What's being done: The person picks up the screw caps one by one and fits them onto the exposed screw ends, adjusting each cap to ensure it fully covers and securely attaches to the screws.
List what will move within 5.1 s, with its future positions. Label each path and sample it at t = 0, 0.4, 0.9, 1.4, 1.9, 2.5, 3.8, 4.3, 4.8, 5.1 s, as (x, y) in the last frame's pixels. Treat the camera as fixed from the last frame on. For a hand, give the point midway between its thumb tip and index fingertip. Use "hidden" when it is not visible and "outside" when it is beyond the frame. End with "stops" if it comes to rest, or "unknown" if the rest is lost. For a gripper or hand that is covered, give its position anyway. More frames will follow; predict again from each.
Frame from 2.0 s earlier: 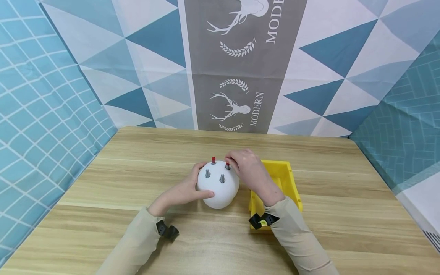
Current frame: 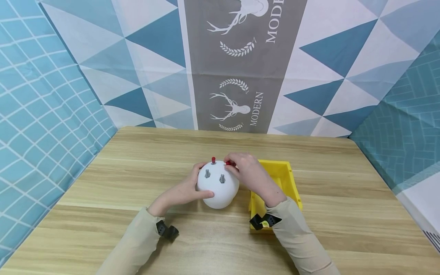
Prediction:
right hand: (220, 167) (221, 166) (225, 168) (233, 166) (239, 167) (251, 169) (258, 182) (259, 187) (260, 190) (260, 187)

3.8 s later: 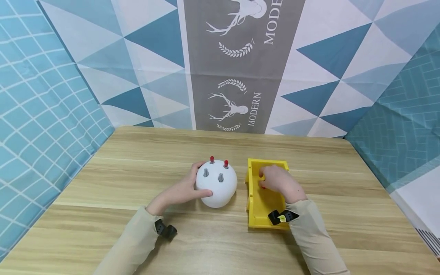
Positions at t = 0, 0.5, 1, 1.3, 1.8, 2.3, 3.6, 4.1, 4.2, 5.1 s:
red screw cap: hidden (263, 182) (263, 181) (263, 180) (263, 179) (263, 179) (259, 172) (254, 168) (252, 168) (242, 166)
right hand: (256, 181) (257, 186) (258, 190) (258, 186) (258, 182) (259, 181) (256, 177) (249, 172) (249, 171) (236, 170)

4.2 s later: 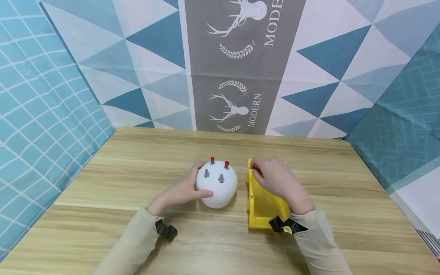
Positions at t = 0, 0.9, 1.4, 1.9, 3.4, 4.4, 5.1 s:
red screw cap: (253, 168) (242, 167) (236, 164) (229, 163) (214, 165) (208, 166) (207, 168)
right hand: (249, 171) (237, 171) (229, 171) (222, 169) (206, 168) (200, 168) (199, 171)

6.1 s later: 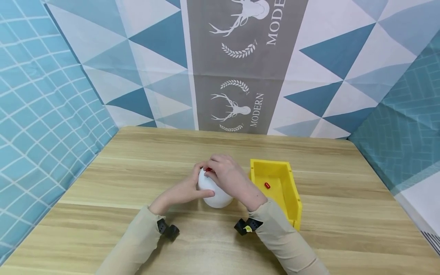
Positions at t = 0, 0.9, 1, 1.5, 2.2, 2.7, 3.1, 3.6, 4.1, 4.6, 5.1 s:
right hand: (200, 172) (199, 171) (199, 171) (201, 169) (231, 160) (244, 162) (248, 166) (254, 173) (258, 181) (258, 185) (260, 191)

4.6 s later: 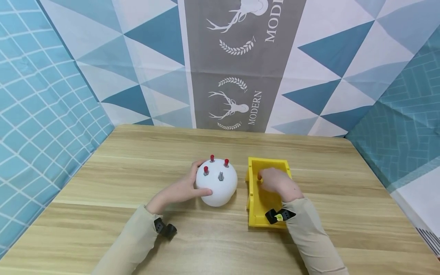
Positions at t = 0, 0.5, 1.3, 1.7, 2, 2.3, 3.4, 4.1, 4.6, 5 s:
red screw cap: (261, 180) (261, 180) (261, 179) (261, 178) (262, 178) (263, 176) (255, 170) (240, 172) (230, 172) (226, 171)
right hand: (256, 183) (258, 189) (259, 184) (261, 183) (264, 184) (263, 181) (248, 177) (233, 177) (225, 177) (220, 173)

